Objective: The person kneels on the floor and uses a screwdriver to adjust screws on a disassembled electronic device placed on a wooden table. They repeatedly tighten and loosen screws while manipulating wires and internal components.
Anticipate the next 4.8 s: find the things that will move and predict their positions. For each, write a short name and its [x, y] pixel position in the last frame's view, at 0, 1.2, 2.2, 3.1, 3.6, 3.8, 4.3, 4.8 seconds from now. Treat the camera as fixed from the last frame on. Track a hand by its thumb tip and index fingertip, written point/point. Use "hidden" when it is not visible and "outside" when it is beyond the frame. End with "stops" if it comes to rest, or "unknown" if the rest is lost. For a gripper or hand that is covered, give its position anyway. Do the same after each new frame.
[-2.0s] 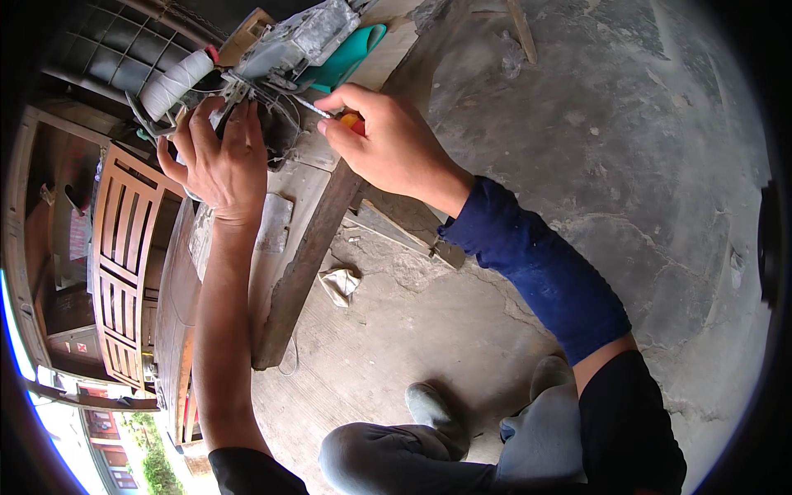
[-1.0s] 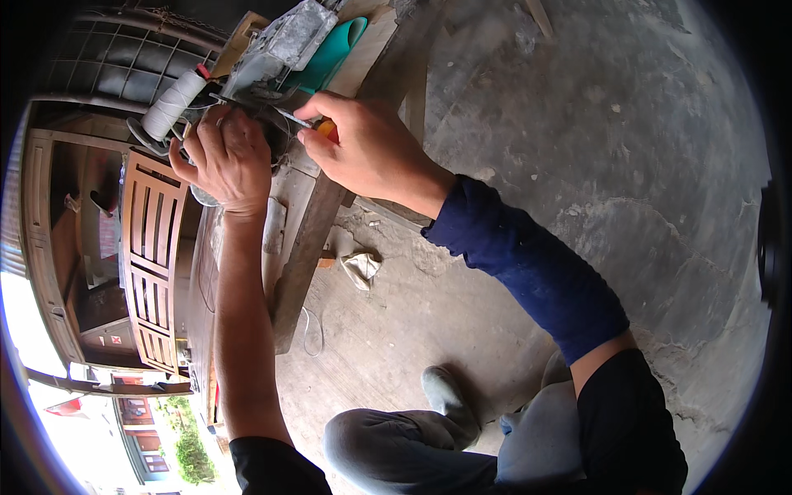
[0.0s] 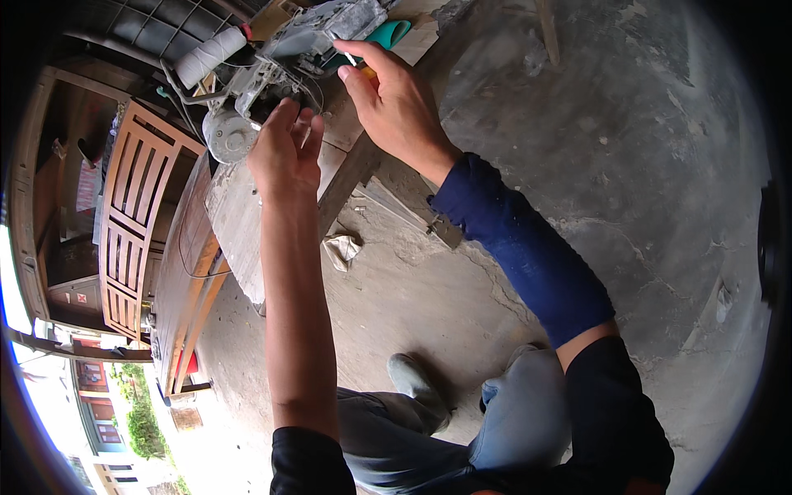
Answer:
red and yellow screwdriver: [361, 68] [373, 78] [376, 76] [339, 81] [325, 81] [336, 74] [369, 76] [383, 89]
left hand: [284, 97]/[287, 99] [293, 72]/[296, 71] [296, 71]/[304, 75] [294, 76]/[297, 82] [300, 81]/[311, 80] [303, 74]/[316, 71] [303, 104]/[319, 108] [327, 89]/[318, 91]
right hand: [347, 73]/[345, 50] [353, 77]/[353, 58] [354, 77]/[354, 59] [324, 88]/[320, 74] [336, 101]/[318, 72] [325, 82]/[317, 67] [353, 82]/[353, 73] [366, 93]/[368, 82]

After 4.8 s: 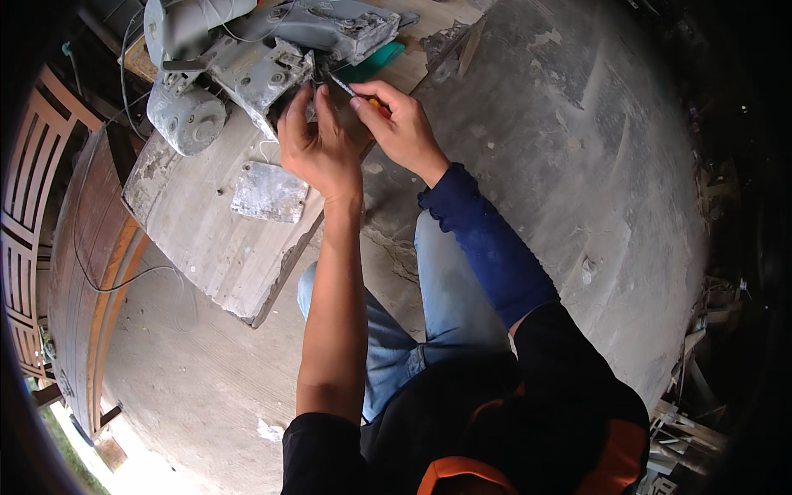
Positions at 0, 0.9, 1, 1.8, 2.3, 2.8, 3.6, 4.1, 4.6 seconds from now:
red and yellow screwdriver: [369, 104] [362, 131] [360, 131] [328, 102] [314, 118] [305, 131] [309, 126] [310, 132] [317, 130]
left hand: [321, 91]/[306, 89] [285, 147]/[279, 160] [289, 149]/[280, 163] [277, 113]/[259, 130] [263, 142]/[252, 153] [254, 155]/[243, 163] [249, 170]/[236, 179] [248, 157]/[245, 167] [252, 144]/[254, 160]
right hand: [354, 104]/[352, 91] [353, 137]/[338, 120] [356, 138]/[337, 124] [330, 96]/[308, 102] [317, 110]/[300, 120] [310, 125]/[293, 133] [310, 121]/[298, 125] [314, 127]/[298, 134] [322, 123]/[305, 134]

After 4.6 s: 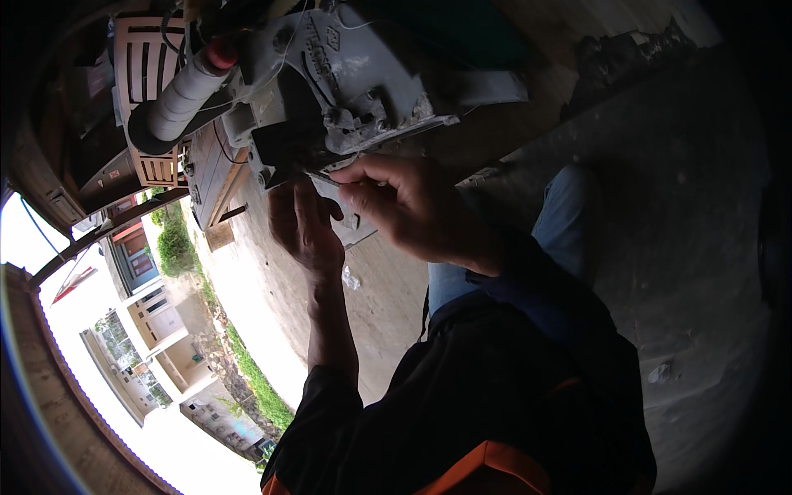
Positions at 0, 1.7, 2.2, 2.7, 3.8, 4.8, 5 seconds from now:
red and yellow screwdriver: [346, 188] [354, 181] [351, 140] [352, 132] [353, 137] [332, 190] [365, 207]
left hand: [296, 179]/[305, 184] [337, 170]/[330, 162] [309, 161]/[303, 141] [331, 160]/[332, 113] [345, 171]/[354, 117] [320, 193]/[322, 166] [363, 220]/[356, 179]
right hand: [343, 191]/[339, 185] [347, 165]/[363, 159] [311, 185]/[337, 138] [311, 168]/[337, 130] unknown

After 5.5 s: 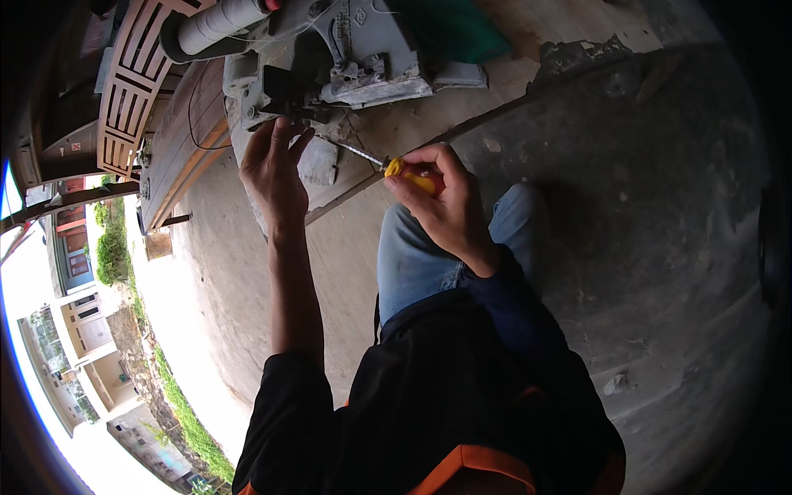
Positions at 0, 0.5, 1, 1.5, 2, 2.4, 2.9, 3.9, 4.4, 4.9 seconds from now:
red and yellow screwdriver: [395, 168] [336, 146] [326, 144] [325, 151] [357, 149] [354, 146] [347, 151] [335, 164] [316, 140] [319, 137]
left hand: [283, 121]/[288, 111] [281, 121]/[289, 116] [290, 119]/[297, 116] [285, 122]/[292, 122] [272, 122]/[264, 111] [273, 104]/[268, 95] [255, 112]/[256, 103] [230, 127]/[228, 110] [219, 104]/[225, 91] [235, 106]/[240, 95]
right hand: [391, 180]/[410, 160] [341, 157]/[338, 137] [327, 150]/[327, 130] [324, 158]/[325, 138] [362, 166]/[360, 133] [354, 162]/[354, 135] [346, 170]/[346, 135] [333, 183]/[338, 146] [312, 159]/[318, 126] [318, 159]/[323, 125]

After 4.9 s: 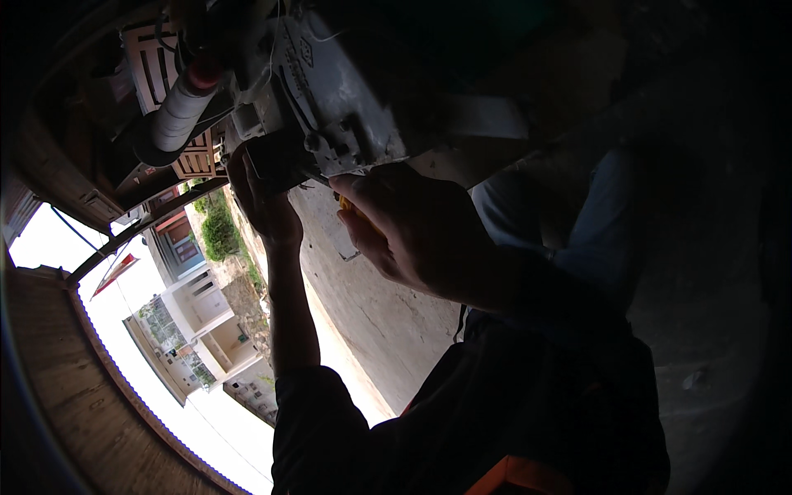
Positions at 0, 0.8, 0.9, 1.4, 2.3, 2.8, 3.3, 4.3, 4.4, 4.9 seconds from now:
red and yellow screwdriver: [343, 197] [339, 207] [338, 209] [364, 212] [401, 210] [400, 187] [478, 37] [453, 172] [426, 173] [397, 157]
left hand: [257, 163]/[260, 140] [272, 157]/[266, 140] [273, 156]/[268, 138] [272, 158]/[260, 135] [281, 156]/[289, 146] [252, 185]/[264, 154] [326, 155]/[317, 140] [357, 86]/[359, 75] [360, 83]/[366, 71] [359, 75]/[371, 59]
right hand: [349, 221]/[342, 183] [333, 228]/[335, 193] [335, 230]/[336, 195] [361, 228]/[358, 198] [393, 232]/[401, 203] [395, 205]/[389, 175] [468, 64]/[467, 12] [433, 168]/[414, 121] [414, 169]/[385, 129] [391, 155]/[359, 116]

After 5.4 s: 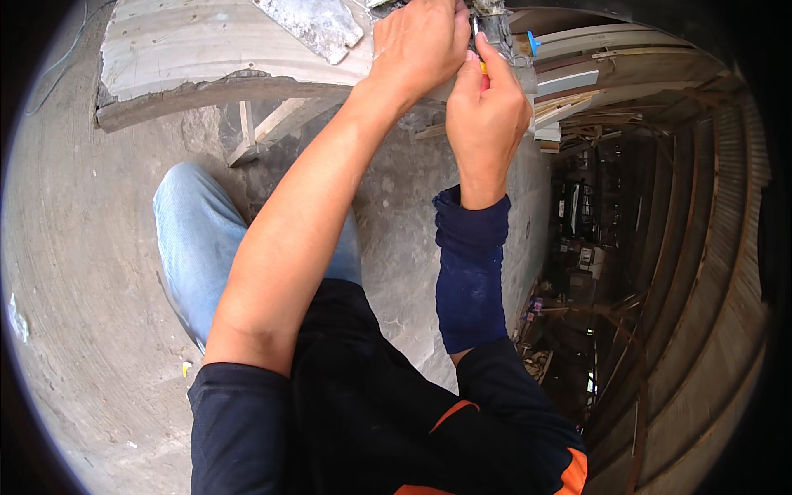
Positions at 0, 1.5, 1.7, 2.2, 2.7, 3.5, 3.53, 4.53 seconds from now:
red and yellow screwdriver: [483, 66] [500, 70] [492, 70] [485, 60] [494, 49] [496, 49] [498, 48] [485, 74]
left hand: [460, 11]/[448, 4] [460, 18]/[448, 19] [464, 24]/[450, 21] [462, 22]/[457, 15] [462, 22]/[452, 17] [456, 16]/[443, 20] [454, 15]/[442, 19] [457, 16]/[449, 20]
right hand: [466, 59]/[476, 40] [481, 65]/[491, 42] [476, 67]/[487, 43] [473, 58]/[484, 38] [491, 43]/[488, 34] [476, 58]/[479, 51] [474, 59]/[476, 53] [470, 72]/[481, 41]

